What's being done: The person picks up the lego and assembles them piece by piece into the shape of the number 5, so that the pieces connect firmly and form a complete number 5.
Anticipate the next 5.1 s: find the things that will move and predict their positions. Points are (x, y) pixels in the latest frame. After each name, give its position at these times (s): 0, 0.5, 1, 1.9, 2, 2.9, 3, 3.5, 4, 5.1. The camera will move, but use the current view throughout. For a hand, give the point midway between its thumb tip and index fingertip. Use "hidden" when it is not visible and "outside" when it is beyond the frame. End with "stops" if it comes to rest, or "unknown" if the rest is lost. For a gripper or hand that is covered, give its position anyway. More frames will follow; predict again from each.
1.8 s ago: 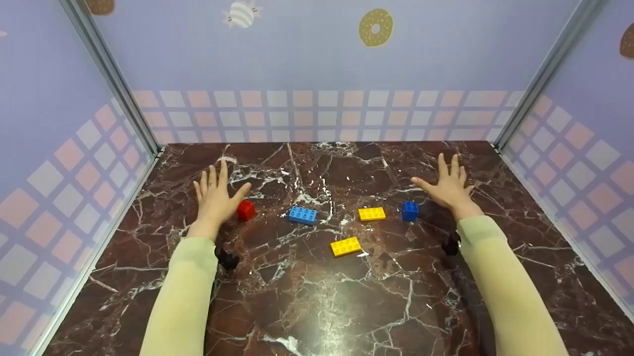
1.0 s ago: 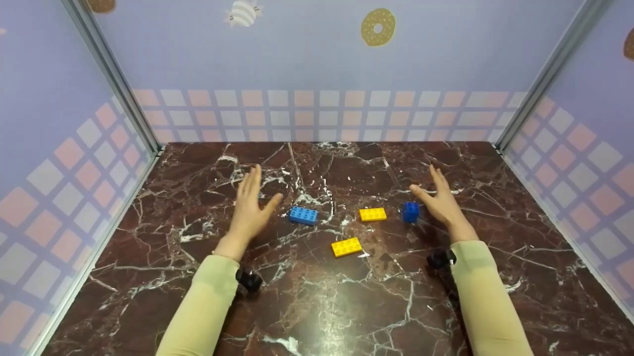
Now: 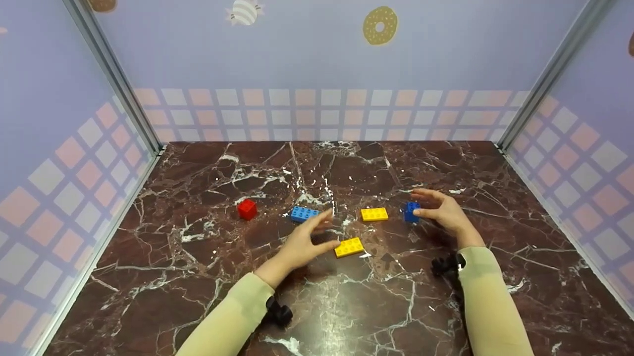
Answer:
yellow flat lego brick: (348, 247) (348, 247) (348, 247) (341, 243) (341, 243) (338, 241) stops
dark blue square lego brick: (411, 212) (411, 212) (413, 211) (412, 211) (411, 211) (387, 209) (384, 209) (369, 216) (356, 224) (346, 233)
left hand: (333, 222) (340, 241) (340, 243) (332, 238) stops
right hand: (410, 197) (410, 201) (409, 205) (410, 204) (409, 204) (385, 203) (383, 204) (368, 210) (354, 217) (344, 229)

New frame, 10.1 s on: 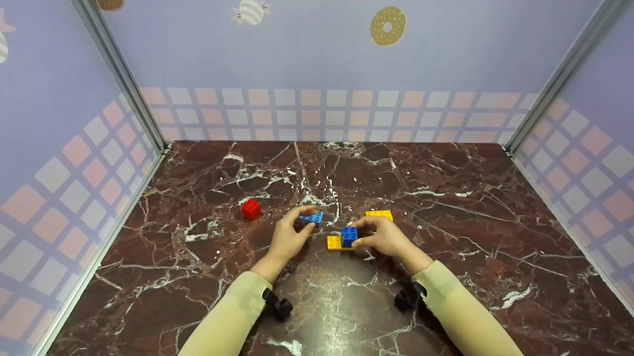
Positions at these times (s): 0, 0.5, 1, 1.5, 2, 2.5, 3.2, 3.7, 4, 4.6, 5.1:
light blue flat lego brick: (310, 217) (310, 217) (309, 216) (314, 219) (316, 218) (321, 215) (334, 220) (340, 225) (342, 226) stops
left hand: (312, 211) (303, 206) (303, 209) (306, 214) (308, 213) (313, 212) (325, 217) (331, 220) (332, 222) stops

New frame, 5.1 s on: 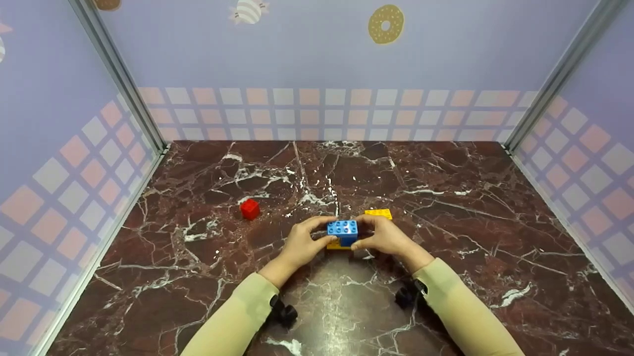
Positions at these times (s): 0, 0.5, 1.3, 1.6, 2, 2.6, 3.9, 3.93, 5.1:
left hand: (332, 224) (333, 224) (333, 224) (333, 224) (332, 223) (333, 223) (331, 221) (331, 220) (305, 200)

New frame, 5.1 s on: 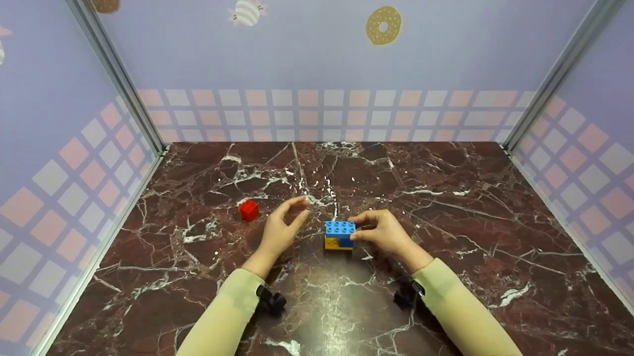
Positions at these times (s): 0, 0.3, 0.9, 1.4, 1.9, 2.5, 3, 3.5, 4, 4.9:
red square lego brick: (249, 209) (249, 209) (249, 209) (249, 209) (248, 208) (253, 206) (267, 201) (292, 200) (311, 205) (323, 210)
left hand: (304, 201) (287, 193) (257, 185) (246, 191) (245, 202) (250, 203) (266, 197) (291, 195) (308, 200) (320, 206)

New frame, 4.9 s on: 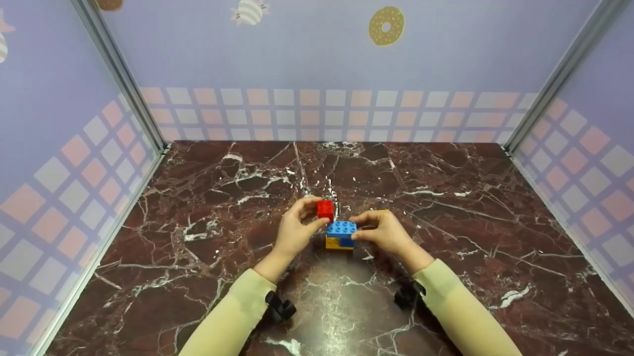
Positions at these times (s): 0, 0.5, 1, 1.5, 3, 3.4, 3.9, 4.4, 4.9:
red square lego brick: (325, 210) (330, 214) (334, 217) stops
left hand: (322, 206) (327, 210) (330, 212) stops

